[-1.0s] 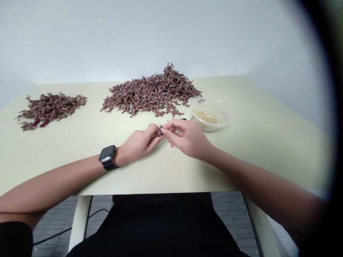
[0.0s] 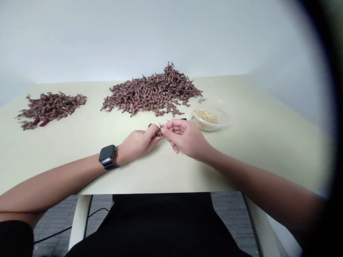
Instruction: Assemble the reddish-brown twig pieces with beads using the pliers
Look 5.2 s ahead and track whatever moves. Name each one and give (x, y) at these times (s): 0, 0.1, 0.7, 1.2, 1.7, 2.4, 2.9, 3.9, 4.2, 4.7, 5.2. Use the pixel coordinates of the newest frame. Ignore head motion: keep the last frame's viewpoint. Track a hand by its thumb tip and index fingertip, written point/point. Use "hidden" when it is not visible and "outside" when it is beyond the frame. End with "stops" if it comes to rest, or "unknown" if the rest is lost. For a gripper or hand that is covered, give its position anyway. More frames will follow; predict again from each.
reddish-brown twig piece: (160, 131) (160, 131) (160, 133) (161, 132) (160, 131) (161, 132) (151, 125) (158, 127) (157, 126) (158, 129) (158, 130)
black-handled needle-nose pliers: (181, 120) (181, 120) (181, 120) (181, 120) (181, 120) (181, 120) (173, 125) (164, 122) (162, 121) (162, 122) (161, 124)
left hand: (160, 138)/(156, 137) (160, 137)/(155, 137) (163, 139)/(159, 139) (159, 138)/(156, 137) (165, 136)/(161, 140) (158, 138)/(155, 139) (156, 126)/(155, 127) (161, 131)/(162, 137) (161, 130)/(162, 135) (162, 134)/(164, 136) (162, 133)/(163, 139)
right hand: (162, 131)/(165, 135) (161, 131)/(167, 137) (163, 132)/(164, 134) (163, 131)/(171, 138) (166, 131)/(165, 133) (162, 131)/(169, 137) (172, 132)/(182, 131) (174, 114)/(173, 122) (161, 144)/(165, 114) (156, 144)/(163, 115) (161, 141)/(158, 122)

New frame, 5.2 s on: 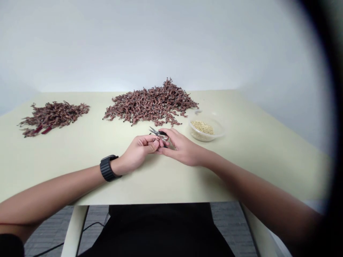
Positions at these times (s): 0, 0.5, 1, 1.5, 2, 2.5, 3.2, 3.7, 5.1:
reddish-brown twig piece: (158, 140) (158, 140) (159, 140) (159, 141) (156, 139) (153, 133) (153, 132) stops
black-handled needle-nose pliers: (160, 134) (160, 137) (160, 137) (161, 138) (166, 134) (171, 126) (168, 130) (167, 132) (166, 134)
left hand: (162, 143)/(162, 148) (163, 144)/(162, 149) (163, 144)/(165, 149) (164, 145)/(166, 150) (162, 142)/(164, 143) (157, 136)/(156, 137) (158, 135)/(158, 137) (154, 131)/(152, 136) (154, 131)/(151, 143)
right hand: (161, 150)/(158, 132) (161, 147)/(157, 135) (161, 147)/(157, 137) (161, 145)/(162, 141) (164, 138)/(166, 134) (171, 132)/(170, 125) (167, 137)/(167, 128) (170, 139)/(167, 129) (169, 140)/(166, 131)

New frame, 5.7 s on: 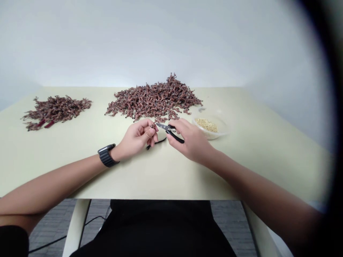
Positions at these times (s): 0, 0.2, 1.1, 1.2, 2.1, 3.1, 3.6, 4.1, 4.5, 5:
left hand: (157, 129)/(156, 132) (156, 130)/(153, 132) (150, 128)/(150, 128) (151, 129)/(151, 129) (151, 131)/(151, 131) (156, 132)/(153, 132) (156, 131)/(153, 132) (156, 131)/(153, 132) (156, 132)/(152, 133) (157, 131)/(152, 138)

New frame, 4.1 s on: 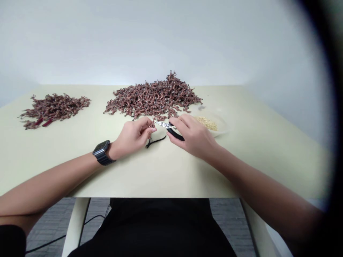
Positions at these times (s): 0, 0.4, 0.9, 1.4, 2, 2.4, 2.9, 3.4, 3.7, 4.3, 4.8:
left hand: (155, 130)/(152, 131) (156, 130)/(151, 132) (157, 129)/(151, 136) (151, 130)/(150, 132) (153, 128)/(148, 130) (156, 132)/(150, 134) (148, 132)/(151, 133) (146, 127)/(153, 129) stops
right hand: (172, 133)/(168, 123) (172, 132)/(168, 123) (172, 134)/(168, 123) (168, 135)/(165, 131) (169, 135)/(167, 124) (171, 135)/(167, 124) (170, 137)/(167, 127) (170, 136)/(166, 135) (169, 134)/(166, 131) stops

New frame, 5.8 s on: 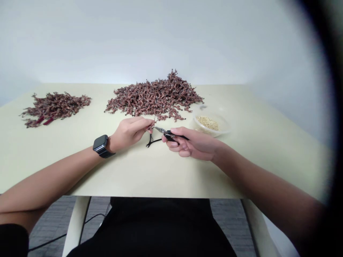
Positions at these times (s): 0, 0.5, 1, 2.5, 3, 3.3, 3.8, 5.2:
black-handled needle-nose pliers: (168, 133) (169, 128) stops
left hand: (147, 127)/(154, 127) (150, 130)/(151, 131) (151, 130)/(150, 132) (153, 132)/(149, 133) (155, 133)/(150, 134) (156, 134)/(150, 137) (156, 133)/(149, 138) (156, 132)/(151, 135)
right hand: (169, 130)/(165, 142) (172, 135)/(168, 124) (172, 135)/(168, 124) (171, 135)/(168, 123) (173, 135)/(167, 124) (173, 135)/(167, 124) (173, 135)/(167, 125) (173, 134)/(170, 124)

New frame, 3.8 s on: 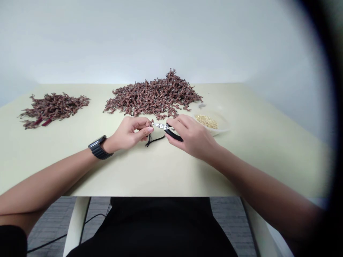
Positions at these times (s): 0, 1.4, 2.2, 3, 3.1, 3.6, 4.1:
left hand: (155, 132)/(148, 137) (154, 131)/(150, 135) (154, 130)/(150, 136) (147, 128)/(149, 130) (147, 129)/(148, 129) (156, 127)/(154, 126) (152, 129)/(156, 127)
right hand: (172, 134)/(166, 124) (172, 133)/(168, 123) (172, 134)/(167, 123) (165, 132)/(163, 137) (165, 132)/(163, 137) (170, 132)/(169, 121) (172, 133)/(168, 122)

